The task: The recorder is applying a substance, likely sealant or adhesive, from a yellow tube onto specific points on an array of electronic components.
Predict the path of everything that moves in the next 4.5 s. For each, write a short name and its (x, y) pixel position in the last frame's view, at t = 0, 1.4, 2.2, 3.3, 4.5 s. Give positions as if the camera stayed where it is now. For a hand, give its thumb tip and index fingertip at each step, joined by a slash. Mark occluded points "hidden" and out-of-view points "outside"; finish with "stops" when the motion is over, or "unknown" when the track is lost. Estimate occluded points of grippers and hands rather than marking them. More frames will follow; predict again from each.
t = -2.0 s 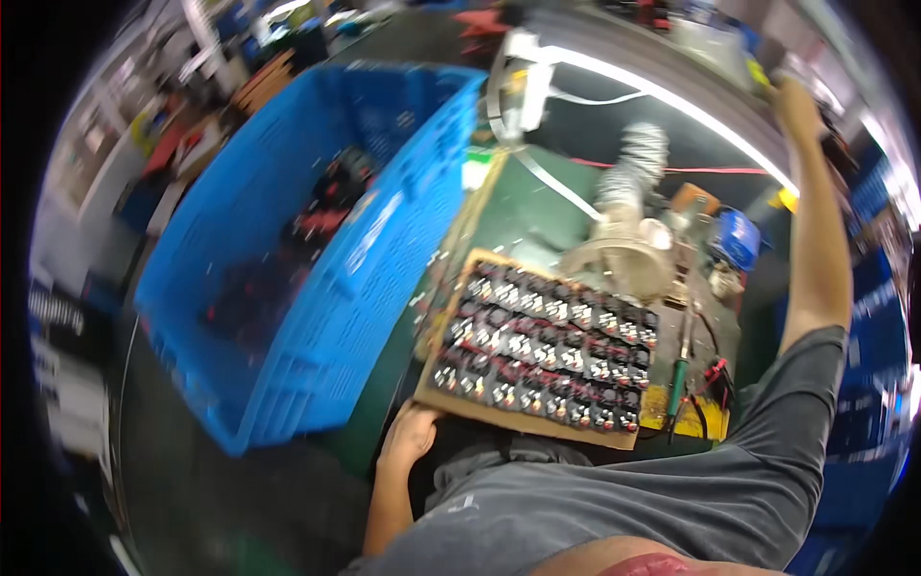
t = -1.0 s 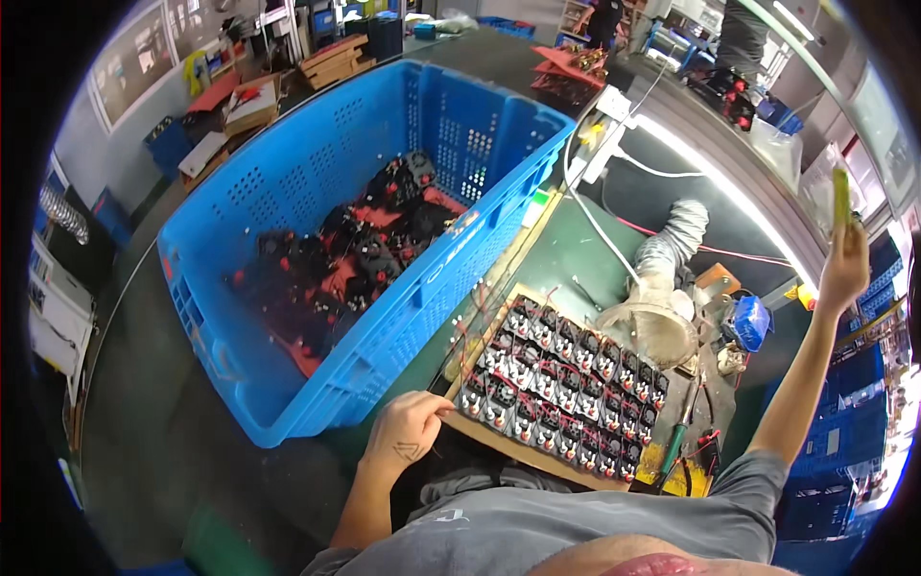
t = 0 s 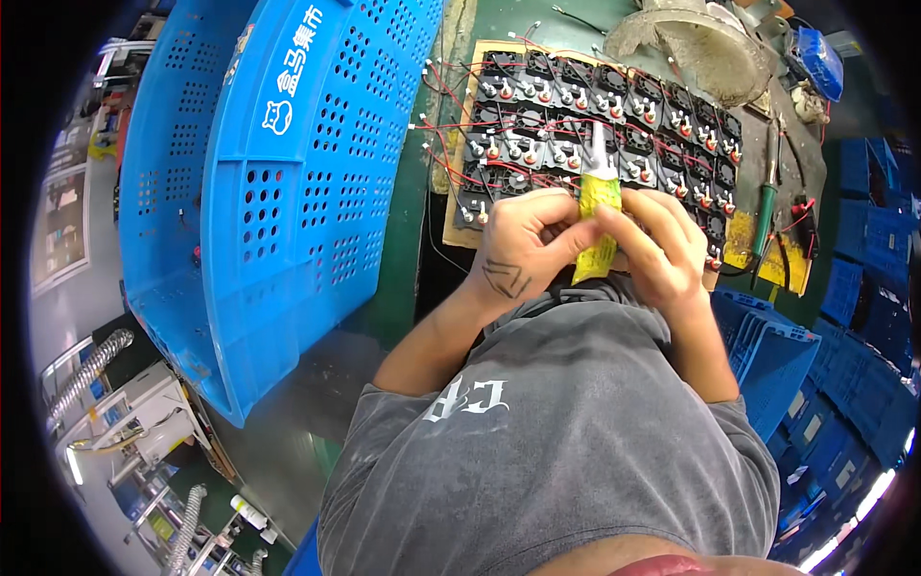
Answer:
yellow adhesive tube with white nozzle: (597, 216) (564, 138) (561, 124) (570, 122) (588, 132)
left hand: (595, 227)/(585, 225) (472, 72)/(503, 48) (466, 71)/(506, 43) stops
right hand: (619, 230)/(609, 203) (521, 120)/(506, 105) (514, 113)/(507, 96) (512, 101)/(518, 91) (528, 110)/(529, 96)

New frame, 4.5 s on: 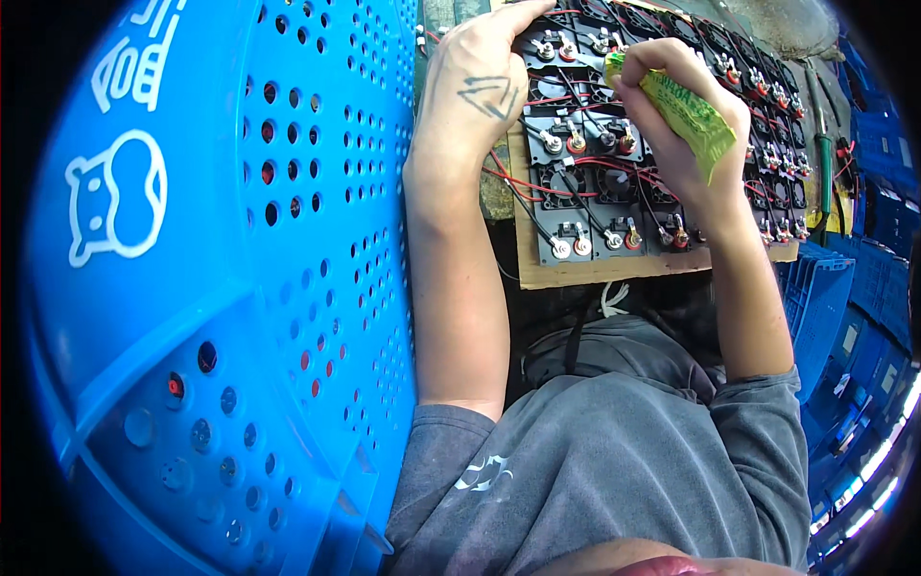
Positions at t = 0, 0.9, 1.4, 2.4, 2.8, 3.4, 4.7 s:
yellow adhesive tube with white nozzle: (678, 107) (670, 99) (714, 100) (699, 95) (703, 92) (729, 106) (760, 110)
left hand: (509, 43)/outside (507, 58)/(554, 13) (512, 61)/(555, 13) (544, 48)/(564, 15) (546, 49)/(563, 15) (534, 54)/(558, 16) (530, 54)/(569, 21)
right hand: (622, 84)/(628, 64) (622, 80)/(621, 60) (665, 78)/(670, 63) (653, 80)/(656, 59) (657, 72)/(653, 50) (683, 83)/(685, 64) (711, 84)/(717, 67)

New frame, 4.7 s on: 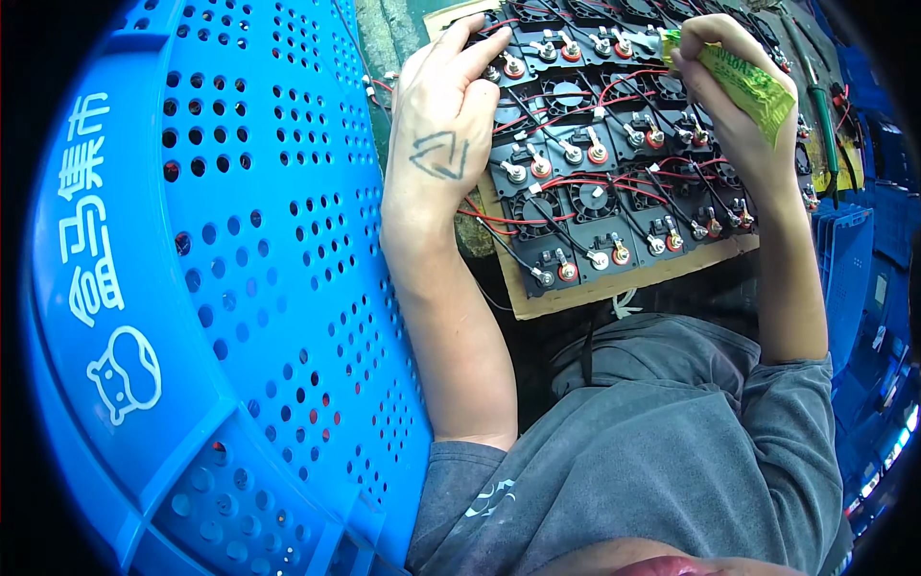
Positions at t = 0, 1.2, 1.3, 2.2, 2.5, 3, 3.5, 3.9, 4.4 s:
yellow adhesive tube with white nozzle: (738, 79) (740, 86) (737, 85) (726, 83) (722, 84) (733, 82) (788, 91) (735, 110) (729, 98)
right hand: (680, 62)/(681, 41) (690, 66)/(689, 49) (688, 69)/(684, 52) (684, 68)/(679, 49) (680, 71)/(674, 50) (690, 64)/(686, 43) (736, 63)/(738, 31) (687, 87)/(682, 49) (670, 77)/(660, 41)

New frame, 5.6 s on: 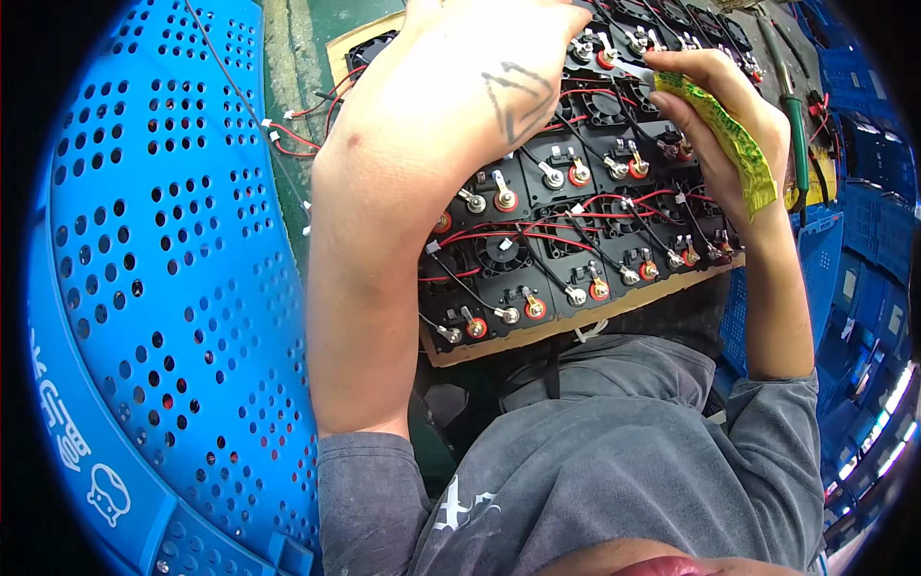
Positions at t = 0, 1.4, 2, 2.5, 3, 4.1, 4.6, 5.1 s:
yellow adhesive tube with white nozzle: (722, 124) (749, 113) (739, 106) (733, 100) (757, 111) (745, 108) (776, 113) (770, 107)
left hand: (543, 58)/(583, 18) (556, 67)/(580, 28) (557, 69)/(581, 28) (558, 74)/(580, 27) (561, 76)/(584, 28) (554, 82)/(581, 33) (555, 83)/(580, 34) (534, 58)/(589, 23)
right hand: (658, 91)/(652, 56) (691, 78)/(685, 48) (680, 73)/(677, 43) (673, 69)/(671, 39) (700, 79)/(698, 48) (687, 79)/(684, 51) (729, 77)/(724, 51) (722, 77)/(717, 50)

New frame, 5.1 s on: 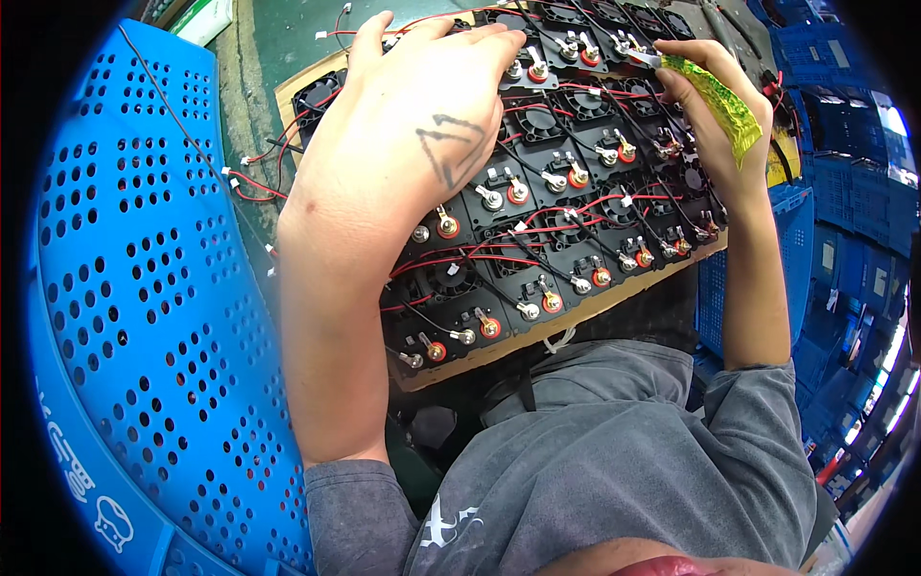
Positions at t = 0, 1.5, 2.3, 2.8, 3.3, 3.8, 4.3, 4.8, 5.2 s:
yellow adhesive tube with white nozzle: (718, 96) (724, 98) (731, 102) (737, 104) (738, 105) (748, 109) stops
left hand: (466, 83)/(520, 38) (465, 87)/(516, 44) (473, 90)/(522, 48) (462, 104)/(505, 57) stops
right hand: (665, 73)/(658, 45) (674, 72)/(669, 48) (686, 75)/(681, 53) (689, 80)/(685, 58) (692, 82)/(686, 59) (701, 83)/(699, 63) stops

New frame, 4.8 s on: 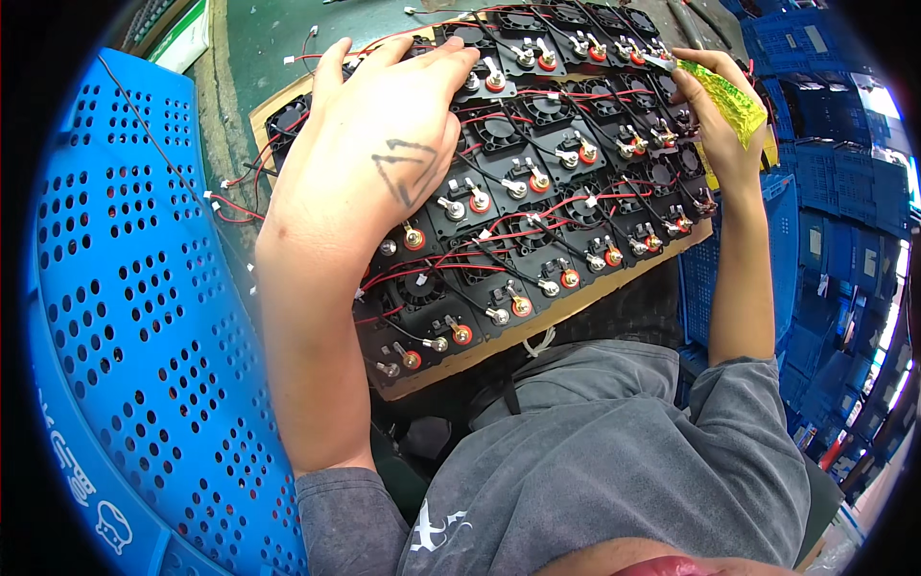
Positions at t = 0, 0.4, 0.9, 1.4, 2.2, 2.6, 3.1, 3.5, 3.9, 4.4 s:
yellow adhesive tube with white nozzle: (727, 94) (725, 95) (721, 94) (734, 98) (735, 92) (734, 92) (744, 96) (745, 94) (744, 96) (775, 148)
right hand: (677, 69)/(674, 53) (677, 71)/(674, 54) (674, 71)/(670, 52) (686, 75)/(683, 60) (694, 70)/(690, 52) (692, 71)/(690, 56) (701, 75)/(700, 60) (704, 74)/(701, 58) (703, 74)/(701, 56) (726, 98)/(721, 74)

